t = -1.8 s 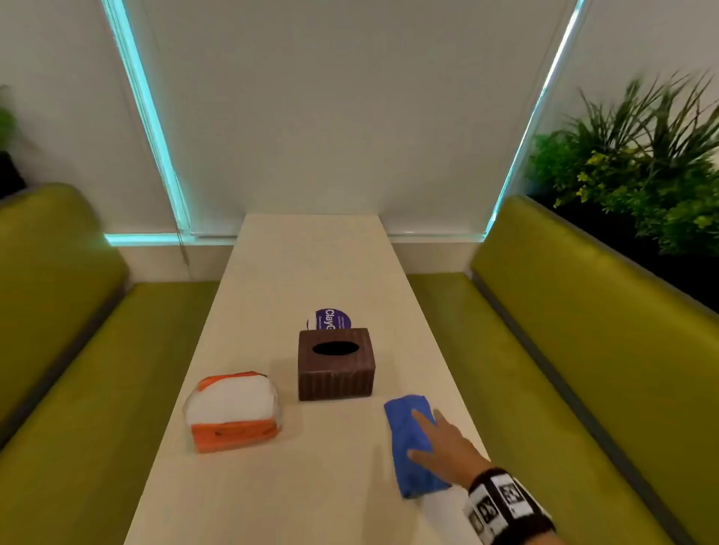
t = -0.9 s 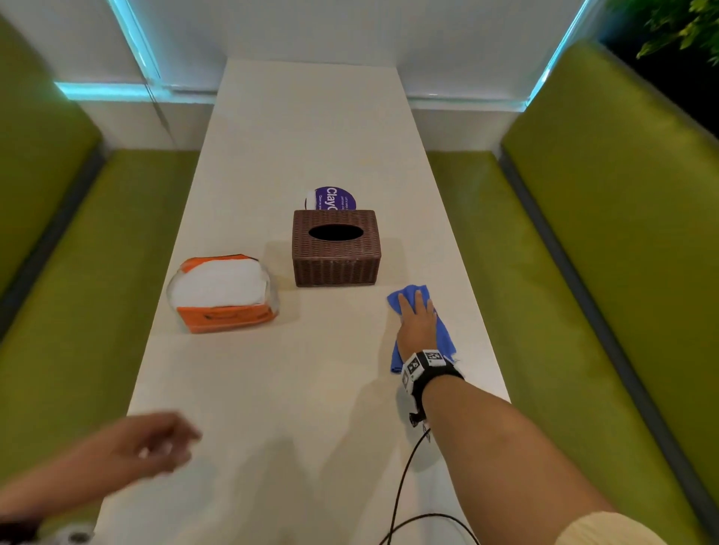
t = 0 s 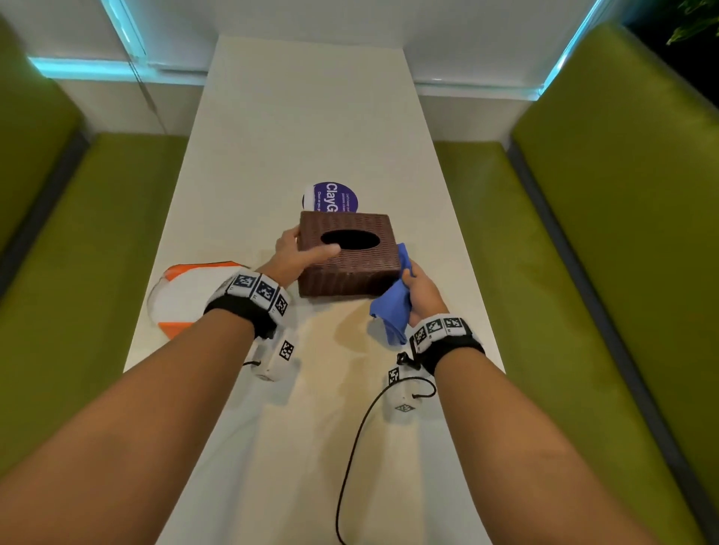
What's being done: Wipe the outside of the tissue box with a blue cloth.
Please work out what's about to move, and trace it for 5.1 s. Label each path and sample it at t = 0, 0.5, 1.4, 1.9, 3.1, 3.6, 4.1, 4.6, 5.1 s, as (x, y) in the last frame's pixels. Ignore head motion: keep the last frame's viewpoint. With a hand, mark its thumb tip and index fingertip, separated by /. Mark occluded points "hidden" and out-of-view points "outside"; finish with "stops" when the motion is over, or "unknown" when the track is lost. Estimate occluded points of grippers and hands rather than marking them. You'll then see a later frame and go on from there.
blue cloth: (393, 301) (433, 318) (355, 318) (366, 304) (378, 308) (389, 308) (395, 307) (393, 301) (408, 310)
brown woven tissue box: (348, 254) (367, 283) (346, 304) (351, 297) (347, 299) stops
left hand: (336, 247)/(320, 232) (355, 311)/(323, 261) (340, 298)/(328, 292) (338, 286)/(329, 291) (342, 297)/(333, 286) (356, 302)/(328, 283) (348, 283)/(325, 292) (332, 281)/(316, 298) (319, 288)/(318, 314)
right hand: (401, 272)/(394, 254) (429, 285)/(411, 270) (336, 285)/(313, 265) (346, 282)/(346, 248) (392, 275)/(375, 258) (405, 276)/(397, 264) (392, 285)/(417, 265) (398, 283)/(419, 263) (404, 275)/(395, 278)

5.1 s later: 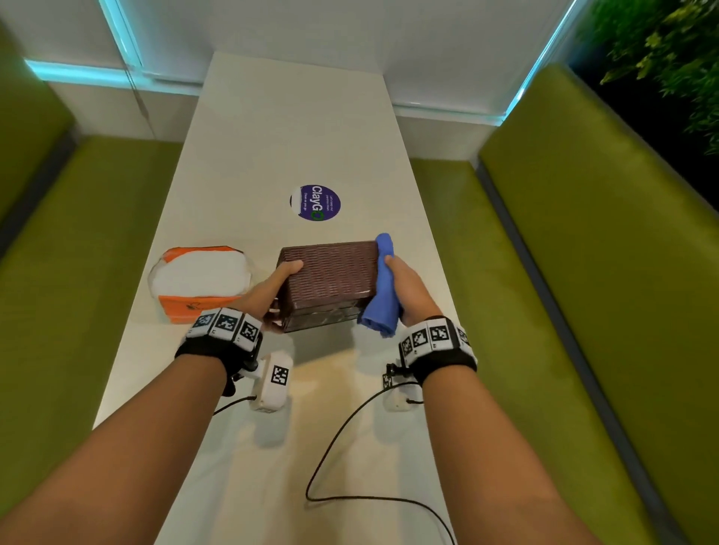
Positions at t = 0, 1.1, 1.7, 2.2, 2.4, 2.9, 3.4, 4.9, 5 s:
blue cloth: (383, 289) (365, 284) (358, 283) (372, 284) (366, 282) (331, 296) (344, 295) (360, 291) (348, 284)
flat brown tissue box lid: (324, 318) hidden hidden (326, 321) (326, 321) hidden hidden (325, 372) (325, 372)
left hand: (307, 262)/(305, 290) (340, 260)/(332, 289) (323, 255)/(321, 286) (320, 258)/(327, 283) (310, 263)/(337, 278) (285, 287)/(299, 295) (326, 268)/(321, 287) (317, 268)/(315, 290) (321, 260)/(319, 290)
right hand: (379, 257)/(372, 263) (342, 265)/(353, 233) (333, 264)/(339, 230) (370, 248)/(366, 241) (369, 241)/(362, 234) (341, 264)/(347, 241) (336, 273)/(340, 243) (360, 264)/(371, 243) (331, 264)/(334, 238)

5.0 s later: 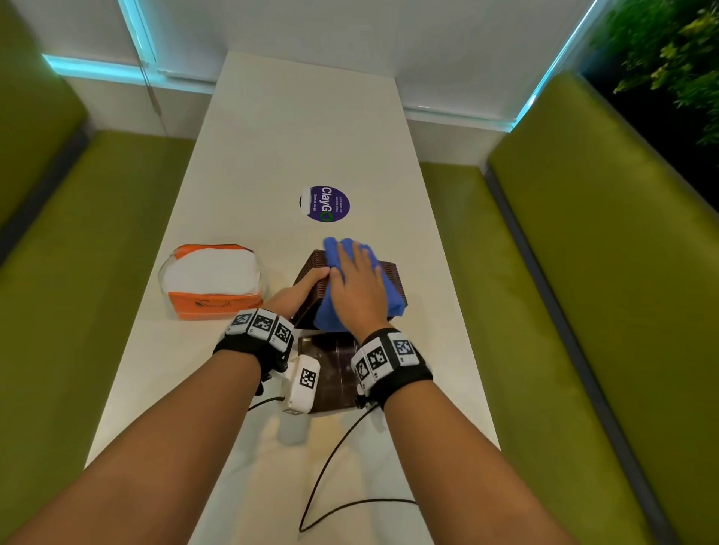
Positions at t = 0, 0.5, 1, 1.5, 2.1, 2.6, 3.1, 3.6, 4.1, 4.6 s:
blue cloth: (357, 287) (380, 292) (402, 307) (373, 286) (381, 287) (373, 286) (378, 291) (412, 309) (407, 296) (378, 288)
brown woven tissue box: (335, 290) (339, 284) (352, 280) (344, 280) (346, 280) (341, 281) (341, 284) (348, 280) (346, 287) (337, 298)
left hand: (331, 262)/(328, 291) (328, 263)/(318, 285) (315, 260)/(326, 278) (352, 256)/(307, 271) (346, 259)/(320, 270) (341, 263)/(321, 276) (329, 258)/(302, 279) (328, 265)/(309, 235) (332, 292)/(314, 259) (339, 327)/(298, 254)
right hand: (340, 266)/(345, 239) (388, 260)/(393, 243) (408, 265)/(398, 276) (388, 252)/(400, 235) (396, 253)/(392, 248) (387, 253)/(389, 237) (372, 245)/(371, 264) (416, 261)/(384, 268) (395, 259)/(385, 271) (362, 252)/(370, 248)

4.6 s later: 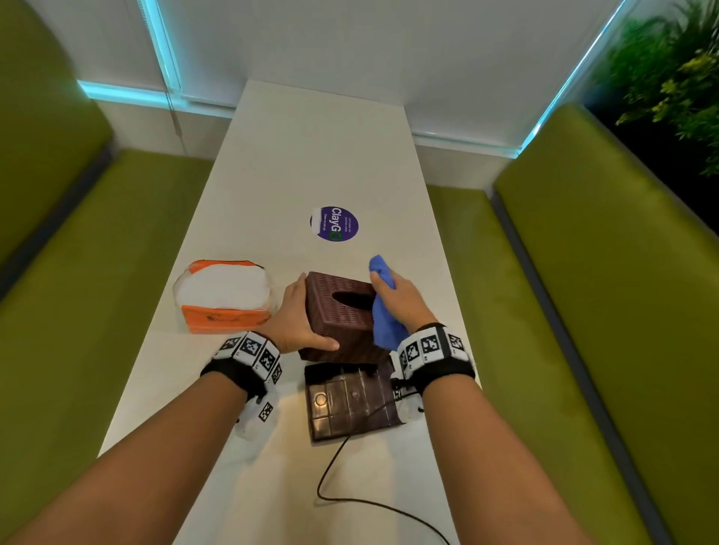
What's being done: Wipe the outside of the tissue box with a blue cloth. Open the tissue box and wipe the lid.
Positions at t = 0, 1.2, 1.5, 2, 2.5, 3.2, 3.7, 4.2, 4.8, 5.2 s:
blue cloth: (385, 308) (377, 318) (349, 286) (380, 287) (357, 293) (367, 297) (399, 307) (398, 319) (389, 301) (392, 295)
brown woven tissue box: (345, 317) (341, 304) (337, 308) (347, 308) (350, 308) (348, 306) (354, 303) (352, 297) (342, 297) (339, 298)
left hand: (346, 345)/(308, 272) (335, 325)/(320, 276) (342, 329)/(328, 282) (347, 336)/(328, 272) (346, 334)/(328, 279) (347, 326)/(330, 275) (347, 319)/(335, 273) (335, 253)/(330, 296) (303, 265)/(315, 308) (299, 298)/(295, 302)
right hand: (371, 273)/(379, 268) (375, 297)/(366, 290) (336, 252)/(342, 238) (380, 281)/(384, 270) (337, 275)/(345, 260) (350, 278)/(356, 262) (402, 280)/(387, 296) (409, 284)/(395, 302) (400, 269)/(393, 287) (410, 271)/(388, 289)

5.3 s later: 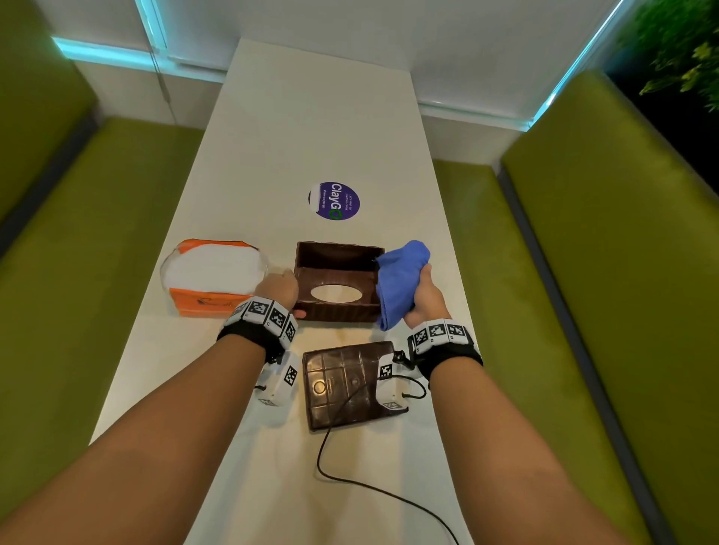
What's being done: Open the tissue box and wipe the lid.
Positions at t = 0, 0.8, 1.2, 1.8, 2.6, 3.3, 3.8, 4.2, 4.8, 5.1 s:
blue cloth: (400, 281) (382, 358) (379, 357) (379, 356) (367, 368) (392, 354) (362, 399) (374, 391) (363, 369) (355, 356)
flat brown tissue box lid: (353, 385) (349, 392) (344, 382) (342, 376) (345, 374) (346, 368) stops
left hand: (292, 290)/(282, 287) (311, 366)/(298, 373) (309, 362)/(313, 356) (307, 357)/(307, 350) (304, 359)/(310, 353) (305, 358)/(310, 344) (313, 363)/(311, 355) (306, 355)/(306, 344) (304, 359)/(305, 346) (307, 360)/(310, 347)
right hand: (422, 257)/(395, 271) (394, 352)/(392, 357) (380, 372)/(390, 344) (367, 356)/(368, 332) (358, 386)/(331, 354) (377, 367)/(384, 329) (353, 425)/(328, 395) (369, 413)/(346, 374) (344, 386)/(343, 344) (345, 353)/(344, 323)

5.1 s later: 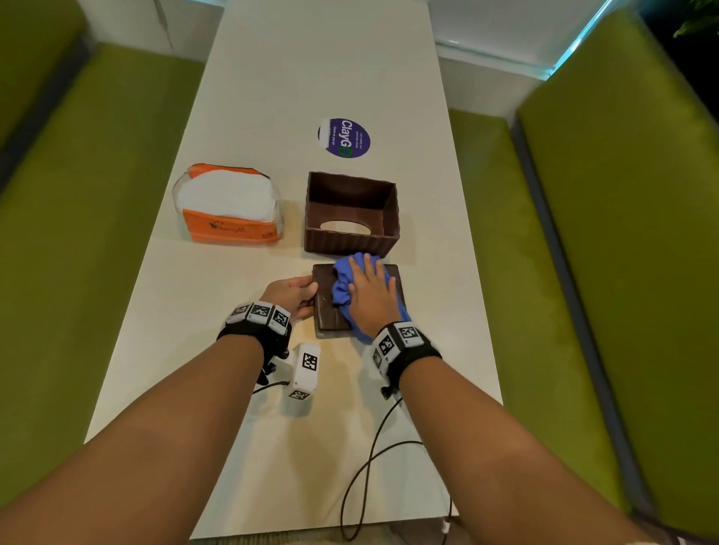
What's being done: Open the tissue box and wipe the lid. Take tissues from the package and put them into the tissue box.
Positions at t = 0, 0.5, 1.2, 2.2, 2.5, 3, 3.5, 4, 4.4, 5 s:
blue cloth: (362, 292) (352, 299) (385, 292) (427, 276) (432, 275) (447, 256) stops
flat brown tissue box lid: (355, 300) (360, 297) (351, 299) (347, 292) (341, 306) stops
left hand: (316, 289)/(320, 280) (312, 288)/(318, 281) (314, 290)/(320, 280) (302, 274)/(296, 269) (299, 270)/(294, 271) (204, 297)/(204, 298) unknown
right hand: (354, 283)/(354, 256) (324, 291)/(337, 263) (393, 286)/(395, 255) (416, 279)/(429, 252) (417, 279)/(431, 254) (373, 149)/(388, 109) unknown

